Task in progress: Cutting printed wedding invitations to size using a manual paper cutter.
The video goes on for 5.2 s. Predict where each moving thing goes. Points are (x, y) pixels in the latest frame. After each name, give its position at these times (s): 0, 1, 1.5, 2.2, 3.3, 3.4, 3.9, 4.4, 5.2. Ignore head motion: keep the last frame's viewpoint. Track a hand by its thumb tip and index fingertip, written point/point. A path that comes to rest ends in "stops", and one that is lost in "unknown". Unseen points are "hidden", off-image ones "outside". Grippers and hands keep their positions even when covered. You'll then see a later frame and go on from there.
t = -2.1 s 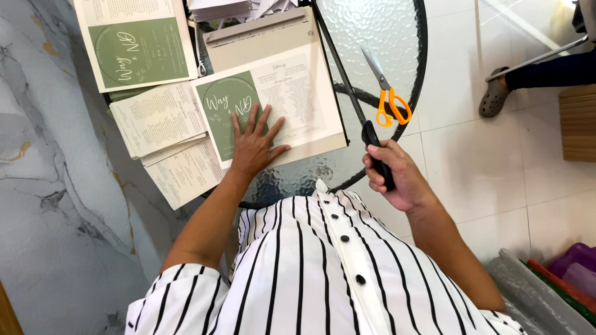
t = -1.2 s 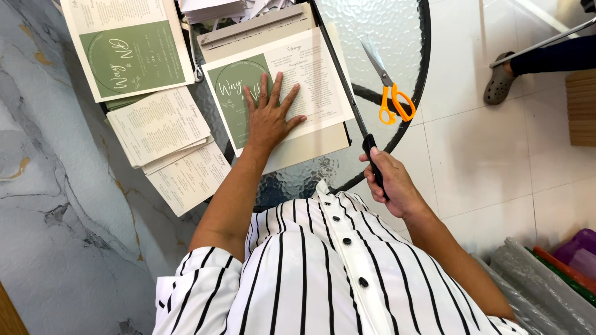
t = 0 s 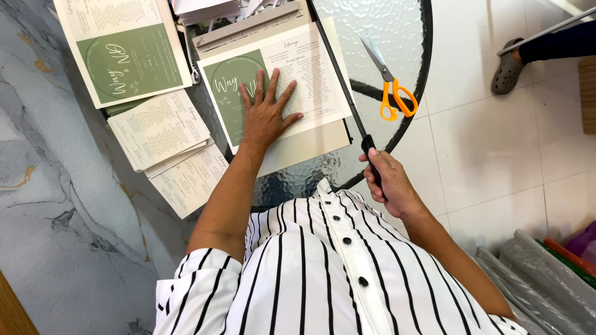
left hand: (304, 114)/(296, 83) (303, 115)/(295, 82) (305, 118)/(286, 83) (305, 117)/(286, 83) (305, 118)/(286, 83) (305, 118)/(286, 83) (305, 119)/(285, 84) (305, 119)/(285, 84) (222, 100)/(195, 85)
right hand: (372, 148)/(360, 158) (368, 150)/(359, 159) (369, 151)/(359, 160) (367, 149)/(358, 164) (360, 152)/(355, 166) stops

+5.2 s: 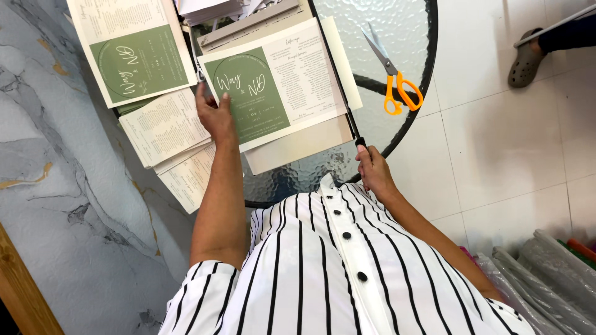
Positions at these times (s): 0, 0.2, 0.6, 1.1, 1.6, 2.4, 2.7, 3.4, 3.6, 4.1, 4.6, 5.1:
green and white printed invitation: (277, 83) (276, 80) (268, 67) (265, 60) (266, 59) (263, 59) (262, 60) (278, 84) (281, 84) (309, 90) (318, 75) (326, 67)
left hand: (227, 96)/(200, 82) (223, 96)/(214, 92) (214, 79)/(205, 75) (212, 68)/(203, 65) (257, 79)/(240, 64) (315, 121)/(308, 93) (315, 121)/(306, 94) (274, 130)/(263, 104) (294, 127)/(283, 98) (315, 127)/(311, 97) (305, 125)/(295, 87) (315, 117)/(304, 78)
right hand: (362, 146)/(357, 160) (363, 145)/(358, 161) (364, 145)/(359, 161) (362, 145)/(361, 162) (361, 145)/(360, 162) (361, 144)/(358, 161) (367, 143)/(360, 161) (382, 131)/(365, 154) (382, 132)/(365, 154) (382, 133)/(368, 152) stops

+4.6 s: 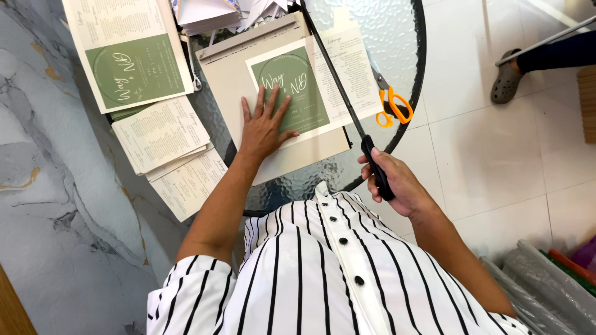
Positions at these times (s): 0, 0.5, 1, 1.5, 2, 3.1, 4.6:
green and white printed invitation: (313, 86) (321, 78) stops
left hand: (300, 134)/(291, 97) (310, 126)/(300, 88) stops

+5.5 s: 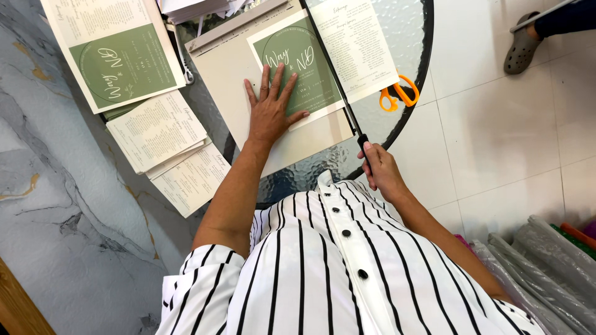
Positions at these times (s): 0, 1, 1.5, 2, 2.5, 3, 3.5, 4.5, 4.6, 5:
green and white printed invitation: (321, 61) (321, 60) (321, 59) (322, 60) (322, 60) (320, 59) (297, 71) (295, 68) stops

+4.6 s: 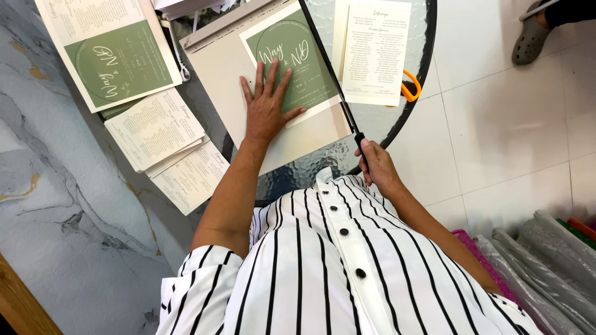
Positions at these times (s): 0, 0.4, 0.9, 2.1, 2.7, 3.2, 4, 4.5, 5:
green and white printed invitation: (291, 64) (289, 63) (290, 64) (274, 101) (280, 92) (283, 86) stops
left hand: (306, 108)/(290, 69) (306, 107)/(290, 69) (306, 108)/(289, 70) (278, 122)/(273, 107) (291, 117)/(281, 95) (297, 109)/(289, 83) stops

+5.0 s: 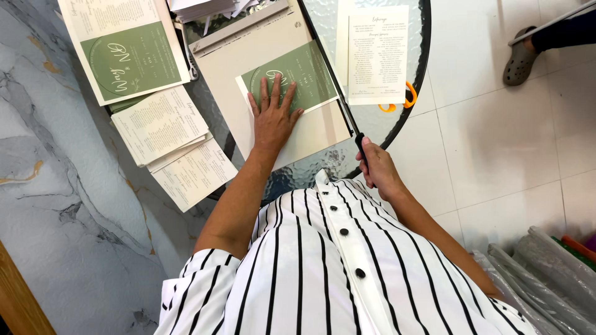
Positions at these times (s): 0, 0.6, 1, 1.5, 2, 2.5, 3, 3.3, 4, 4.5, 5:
green and white printed invitation: (287, 86) (287, 86) (287, 86) (288, 86) (285, 85) (285, 85) (285, 85) (284, 84) (280, 76) (275, 63) (277, 65)
left hand: (303, 109)/(295, 83) (304, 109)/(295, 82) (304, 109)/(295, 82) (304, 110)/(295, 82) (301, 108)/(294, 81) (260, 91)/(221, 72) (253, 86)/(219, 75) (246, 84)/(219, 78) (245, 82)/(243, 82) (241, 66)/(239, 66) (244, 68)/(230, 61)

